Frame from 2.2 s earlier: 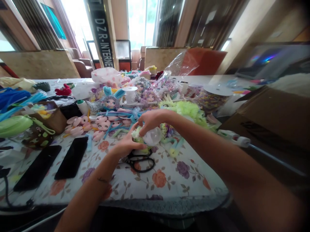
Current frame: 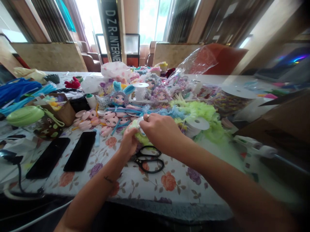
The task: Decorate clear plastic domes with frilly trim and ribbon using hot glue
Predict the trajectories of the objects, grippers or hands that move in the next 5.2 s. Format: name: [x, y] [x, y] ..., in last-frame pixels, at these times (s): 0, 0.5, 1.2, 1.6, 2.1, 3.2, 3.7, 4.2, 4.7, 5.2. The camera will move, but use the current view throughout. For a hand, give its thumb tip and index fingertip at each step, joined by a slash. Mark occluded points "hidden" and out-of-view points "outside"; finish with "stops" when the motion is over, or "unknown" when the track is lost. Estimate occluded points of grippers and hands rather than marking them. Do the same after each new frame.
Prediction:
white hot glue gun: [255, 151] [255, 151] [255, 151] [255, 151] [255, 151] [255, 151] [255, 151] [255, 151] [256, 151] [217, 149]
right hand: [149, 129]/[145, 131] [149, 139]/[148, 143] [147, 138]/[145, 135] [145, 137]/[140, 133] [143, 138]/[137, 134] [144, 137]/[137, 131] [143, 138]/[135, 133] [165, 146]/[161, 139] [239, 158]/[251, 163] [200, 155]/[196, 154]

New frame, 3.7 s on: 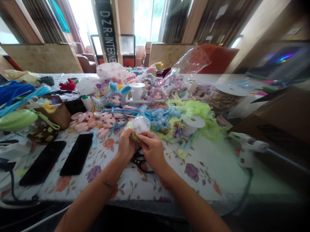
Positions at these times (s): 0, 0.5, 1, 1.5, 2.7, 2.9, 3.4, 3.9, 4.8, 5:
white hot glue gun: [248, 145] [248, 145] [250, 146] [213, 145] [160, 150] [160, 150] [159, 150] [159, 150] [158, 147] [158, 148]
left hand: [135, 131]/[132, 130] [132, 129]/[131, 125] [132, 128]/[131, 124] [133, 127]/[131, 126] [135, 133]/[131, 124] [135, 133]/[132, 126] [135, 133]/[131, 125] stops
right hand: [140, 138]/[133, 134] [162, 145]/[158, 138] [234, 154]/[245, 158] [196, 152]/[193, 152] [152, 156]/[150, 157] [152, 156]/[149, 163] [149, 156]/[148, 167] [150, 157]/[149, 167] [148, 155]/[149, 166] [148, 155]/[150, 165]

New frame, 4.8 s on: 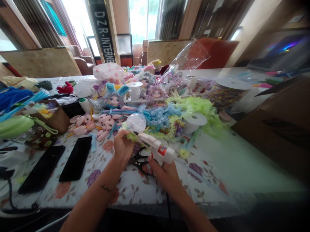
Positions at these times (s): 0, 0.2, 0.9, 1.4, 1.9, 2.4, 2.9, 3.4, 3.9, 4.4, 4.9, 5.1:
white hot glue gun: [158, 149] [158, 150] [162, 149] [161, 149] [165, 148] [165, 148] [167, 148] [169, 147] [170, 147] [171, 146] [177, 146] [204, 147]
left hand: [130, 132]/[128, 127] [128, 131]/[128, 125] [127, 131]/[129, 120] [128, 132]/[131, 121] [126, 130]/[129, 120] [127, 130]/[130, 120] [127, 129]/[131, 120] [127, 129]/[130, 121] [126, 129]/[132, 120] [127, 129]/[132, 120] [126, 130]/[129, 120] [124, 130]/[126, 121]
right hand: [149, 156]/[150, 169] [149, 157]/[151, 167] [151, 157]/[152, 167] [149, 156]/[151, 169] [152, 155]/[150, 158] [152, 155]/[150, 162] [153, 156]/[153, 169] [155, 155]/[154, 167] [157, 153]/[155, 167] [158, 153]/[155, 166] [163, 150]/[157, 150] [189, 151]/[181, 149]

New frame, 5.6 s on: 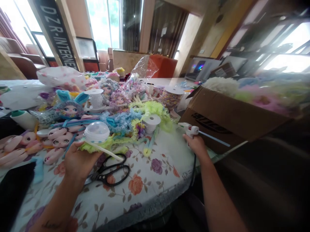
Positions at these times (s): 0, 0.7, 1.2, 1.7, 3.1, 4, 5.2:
clear plastic dome with green frilly trim and ribbon: [96, 137] [98, 137] [99, 136] [101, 136] [113, 138] [111, 136] [111, 135]
white hot glue gun: [190, 131] [182, 131] stops
left hand: [85, 142]/[87, 130] [90, 142]/[93, 131] [92, 141]/[95, 131] [93, 142]/[95, 136] [92, 138]/[91, 133] unknown
right hand: [184, 135]/[186, 139] [133, 147]/[133, 145] [104, 149]/[103, 151] [108, 147]/[108, 150] [115, 137]/[117, 126] [113, 141]/[122, 132] [116, 136]/[119, 127]

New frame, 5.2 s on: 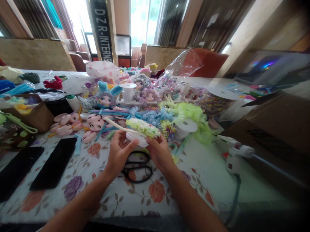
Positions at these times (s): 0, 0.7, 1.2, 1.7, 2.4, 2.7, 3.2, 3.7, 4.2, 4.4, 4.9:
clear plastic dome with green frilly trim and ribbon: [141, 133] [143, 136] [143, 136] [141, 139] [141, 142] [141, 141] [142, 142] stops
left hand: [137, 139]/[130, 131] [141, 143]/[133, 135] [140, 142]/[132, 133] [131, 138]/[128, 136] [131, 138]/[130, 138] [130, 137]/[128, 137] [129, 136]/[126, 137] [130, 138]/[128, 139] stops
right hand: [147, 135]/[149, 125] [147, 137]/[145, 127] [147, 138]/[150, 129] [143, 142]/[145, 130] [147, 145]/[144, 129] [148, 144]/[144, 129] [150, 143]/[145, 130] [153, 143]/[144, 130] [154, 144]/[145, 131] [154, 145]/[145, 133] [152, 146]/[145, 133]

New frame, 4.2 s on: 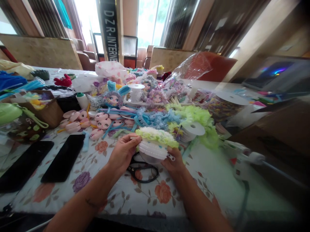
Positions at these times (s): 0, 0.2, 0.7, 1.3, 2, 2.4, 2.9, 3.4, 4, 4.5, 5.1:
clear plastic dome with green frilly trim and ribbon: [155, 144] [154, 145] [153, 143] [151, 143] [151, 144] [150, 144] [143, 133] [143, 132] [145, 134] [145, 136] [133, 127]
left hand: [142, 137]/[138, 137] [142, 138]/[137, 137] [141, 138]/[137, 139] [139, 136]/[140, 131] [139, 137]/[140, 133] [139, 138]/[142, 133] [133, 128]/[133, 126] [139, 132]/[136, 127] [140, 136]/[139, 127] [141, 135]/[139, 127] [125, 124]/[126, 121]
right hand: [163, 146]/[153, 132] [163, 146]/[154, 134] [162, 147]/[154, 134] [160, 142]/[154, 134] [165, 147]/[159, 137] [164, 147]/[159, 136] [162, 132]/[160, 133] [149, 134]/[147, 134] [149, 137]/[148, 131] [149, 137]/[147, 132] [169, 129]/[167, 133]

